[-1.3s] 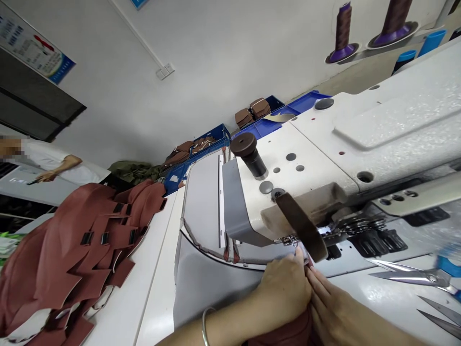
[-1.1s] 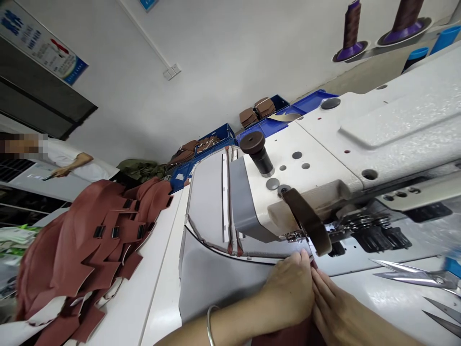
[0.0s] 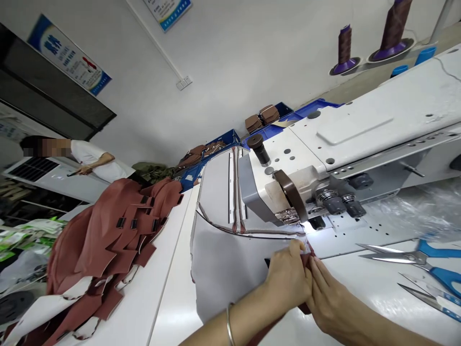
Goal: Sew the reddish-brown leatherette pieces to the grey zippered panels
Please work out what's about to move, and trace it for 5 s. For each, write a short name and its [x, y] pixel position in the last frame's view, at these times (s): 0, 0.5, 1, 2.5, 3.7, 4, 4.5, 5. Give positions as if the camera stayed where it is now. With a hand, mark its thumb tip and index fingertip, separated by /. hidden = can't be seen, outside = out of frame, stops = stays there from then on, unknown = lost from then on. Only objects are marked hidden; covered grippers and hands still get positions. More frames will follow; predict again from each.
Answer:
grey zippered panel with reddish-brown leatherette: [232, 233] [231, 231] [231, 226] [232, 222] [231, 219] [231, 218] [229, 218] [230, 223]
left hand: [305, 267]/[304, 254] [305, 251]/[305, 258] [297, 235]/[301, 242] [295, 238]/[297, 238] [302, 243]/[300, 250] [304, 239]/[301, 249] [300, 258]/[295, 256] [300, 259]/[304, 245]
right hand: [308, 294]/[297, 275] [312, 288]/[298, 267] [307, 273]/[297, 257] [296, 276]/[288, 258] [304, 275]/[290, 259] [302, 275]/[288, 259] [302, 270]/[291, 261] [301, 282]/[291, 271]

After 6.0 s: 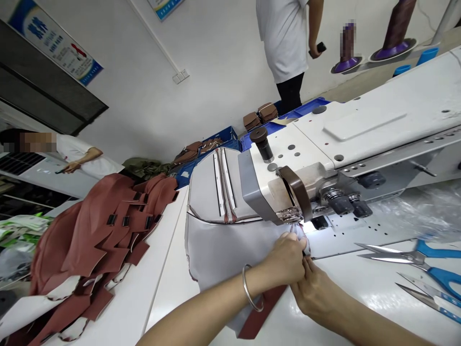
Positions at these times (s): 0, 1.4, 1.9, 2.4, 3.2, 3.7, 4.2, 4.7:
left hand: [300, 263]/[305, 259] [297, 242]/[297, 240] [302, 248]/[298, 245] [298, 254]/[298, 253] [296, 246]/[301, 236] [300, 233]/[305, 237] [296, 260]/[301, 250] [299, 266]/[302, 245]
right hand: [298, 282]/[287, 270] [299, 268]/[288, 263] [303, 275]/[295, 271] [307, 280]/[296, 271] [307, 266]/[293, 250] [306, 267]/[294, 251] [306, 269]/[294, 257] [308, 269]/[298, 263]

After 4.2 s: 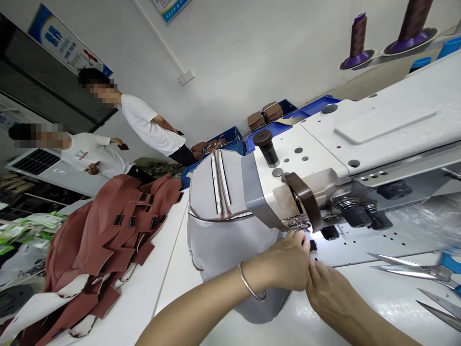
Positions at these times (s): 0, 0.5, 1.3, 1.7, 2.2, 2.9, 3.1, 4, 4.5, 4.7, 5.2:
left hand: [303, 270]/[308, 259] [305, 276]/[309, 252] [297, 249]/[299, 254] [295, 243]/[297, 244] [295, 243]/[298, 242] [293, 239]/[292, 245] [294, 239]/[297, 237] [290, 243]/[296, 246] stops
right hand: [313, 278]/[300, 265] [315, 278]/[305, 272] [316, 267]/[299, 251] [316, 261]/[299, 248] [313, 260]/[300, 247] [317, 261]/[303, 246] [316, 261]/[301, 246] [319, 262]/[299, 246] [318, 258]/[302, 243] stops

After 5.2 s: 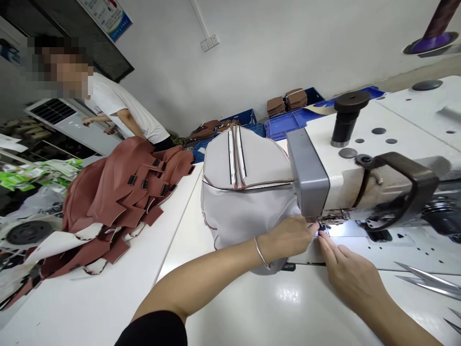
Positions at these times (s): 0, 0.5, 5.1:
grey zippered panel with reddish-brown leatherette: [245, 193] [245, 193] [206, 218]
small thread snips: [454, 323] [454, 323] [382, 231]
left hand: [306, 234]/[313, 235] [309, 237]/[313, 236] [267, 232]/[273, 223]
right hand: [337, 255]/[320, 237] [337, 253]/[320, 238] [395, 235]/[387, 233]

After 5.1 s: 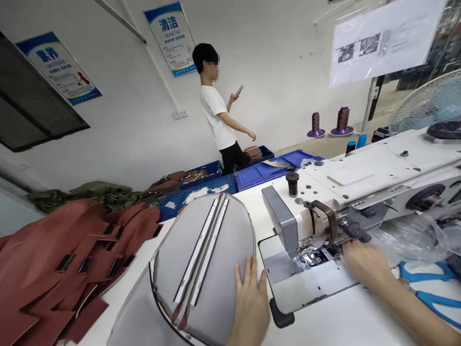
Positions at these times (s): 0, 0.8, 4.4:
grey zippered panel with reddish-brown leatherette: [193, 288] [192, 292] [191, 302]
small thread snips: [344, 252] hidden [421, 331]
left hand: [262, 285]/[266, 272] [258, 288]/[267, 272] [381, 310]/[388, 320]

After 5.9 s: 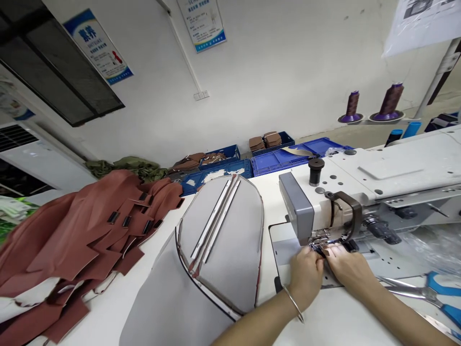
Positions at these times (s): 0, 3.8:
left hand: [318, 262]/[324, 265] [292, 231]/[295, 231]

